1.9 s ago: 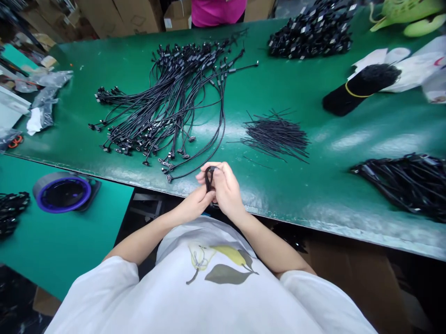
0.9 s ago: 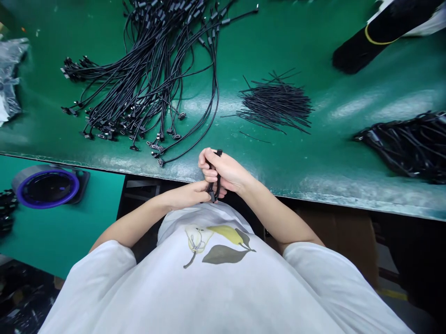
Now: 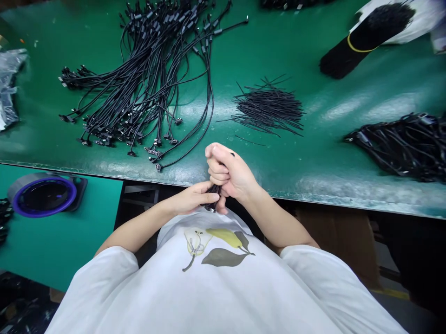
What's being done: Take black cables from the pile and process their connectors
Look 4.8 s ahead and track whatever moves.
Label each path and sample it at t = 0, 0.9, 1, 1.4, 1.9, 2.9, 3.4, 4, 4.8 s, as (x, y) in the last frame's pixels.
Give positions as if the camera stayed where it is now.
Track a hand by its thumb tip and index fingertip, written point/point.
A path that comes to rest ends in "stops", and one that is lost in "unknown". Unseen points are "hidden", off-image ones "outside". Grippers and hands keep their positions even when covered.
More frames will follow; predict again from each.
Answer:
black cable with connectors: (217, 188) (224, 187) (224, 186) (233, 175) (224, 157) (215, 179) (209, 187) (210, 146) (199, 166)
thin black twist tie: hidden hidden hidden hidden (266, 139) hidden hidden (211, 150) (204, 165)
left hand: (221, 194)/(220, 199) (224, 191)/(218, 198) (225, 189)/(220, 196) (228, 176)/(223, 183) (226, 160)/(223, 169) (218, 171)/(220, 178) (220, 180)/(220, 182) (205, 155)/(215, 166) (209, 163)/(208, 147)
right hand: (212, 145)/(211, 156) (226, 190)/(230, 188) (229, 188)/(231, 187) (242, 168)/(240, 164) (262, 142)/(263, 142) (220, 176)/(216, 173) (218, 179)/(222, 179) (214, 149)/(215, 159) (201, 166)/(209, 176)

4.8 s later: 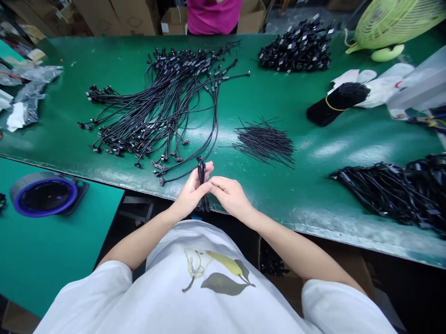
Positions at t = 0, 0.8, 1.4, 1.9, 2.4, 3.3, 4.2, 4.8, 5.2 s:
black cable with connectors: (203, 184) (222, 194) (222, 201) outside hidden hidden hidden hidden hidden
black cable with connectors: hidden hidden hidden hidden (211, 140) (147, 42) (96, 94) (158, 170) (177, 126)
left hand: (213, 182)/(213, 168) (223, 194)/(225, 202) (224, 185)/(221, 196) (178, 166)/(184, 159) (197, 167)/(199, 170) (111, 143)/(119, 155) (103, 143)/(118, 147) (150, 176)/(149, 180) (154, 159)/(146, 164)
right hand: (205, 184)/(210, 194) (232, 178)/(228, 182) (231, 201)/(233, 199) outside unknown

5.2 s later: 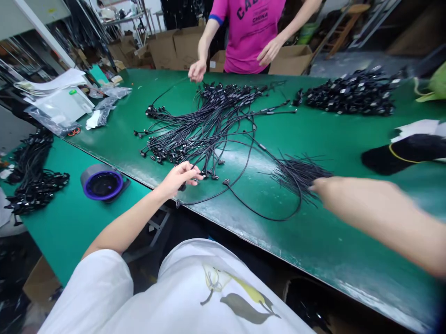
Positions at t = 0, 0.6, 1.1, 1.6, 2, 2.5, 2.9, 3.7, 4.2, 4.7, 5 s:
black cable with connectors: (226, 148) (242, 180) (238, 181) (235, 201) (240, 186) (243, 190) (251, 205) (244, 203) (247, 218) (246, 229) (247, 229)
left hand: (200, 173)/(190, 176) (215, 193)/(217, 206) (205, 164)/(210, 171) (224, 186)/(230, 184) (236, 185)/(236, 200) (235, 197)/(238, 210) (248, 218)/(241, 228) (250, 218)/(253, 223) (258, 231)/(256, 229) (255, 236)/(255, 242) (256, 227)/(248, 235)
right hand: (288, 196)/(291, 203) (265, 171)/(269, 169) (276, 192)/(273, 195) (249, 215)/(256, 218) (256, 178)/(251, 184) (251, 184)/(245, 190) (271, 181)/(246, 180) (258, 192)/(251, 172) (267, 205)/(240, 192) (251, 237)/(245, 217) (260, 230)/(264, 230)

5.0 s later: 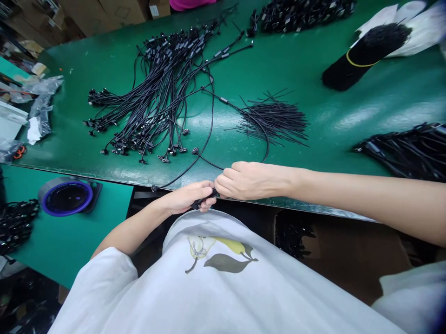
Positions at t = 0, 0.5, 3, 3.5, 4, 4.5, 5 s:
black cable with connectors: (211, 193) (215, 188) hidden hidden (199, 151) (198, 159) (194, 177)
left hand: (216, 188)/(214, 198) (217, 188)/(213, 193) (196, 200)/(188, 209) unknown
right hand: (221, 189)/(228, 187) (222, 185)/(224, 188) (162, 225)/(139, 218) unknown

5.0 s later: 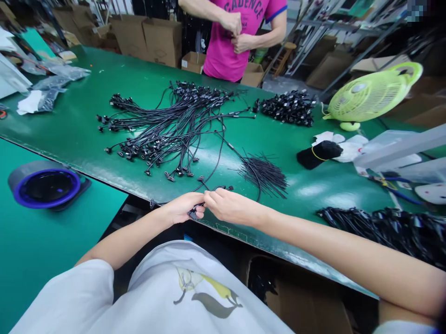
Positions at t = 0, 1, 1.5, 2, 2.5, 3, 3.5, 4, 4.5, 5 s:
black cable with connectors: (206, 201) (211, 185) (207, 193) (207, 189) (216, 192) (201, 186) (200, 182) (203, 182) (242, 184) outside
left hand: (215, 196)/(206, 201) (203, 209)/(211, 216) (208, 198)/(207, 203) (211, 190)/(213, 182) (217, 189)/(221, 194) (198, 171)/(204, 174) (200, 176)/(204, 176) (196, 161)/(205, 169) (244, 196)/(244, 187) (208, 196)/(213, 185)
right hand: (212, 204)/(212, 203) (212, 188)/(214, 197) (210, 194)/(213, 199) (213, 193)/(215, 210) (234, 180)/(221, 178) (202, 204)/(203, 196) (202, 203)/(202, 193) (208, 195)/(203, 190) (244, 196)/(243, 183) (445, 238)/outside

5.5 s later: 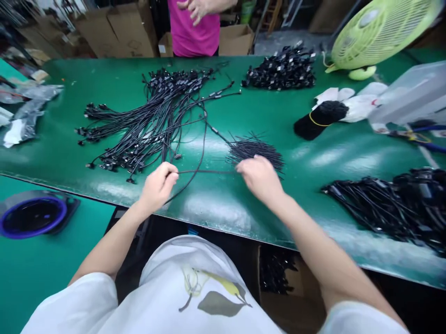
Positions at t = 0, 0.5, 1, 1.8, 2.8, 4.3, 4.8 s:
black cable with connectors: (226, 171) (192, 92) (197, 180) (184, 198) (189, 193) (177, 187) (176, 188)
left hand: (177, 175)/(178, 178) (133, 188)/(133, 193) (155, 182)/(149, 186) (154, 178)/(163, 175) (188, 207)/(191, 198) (176, 183)/(179, 188) (173, 180)/(176, 186)

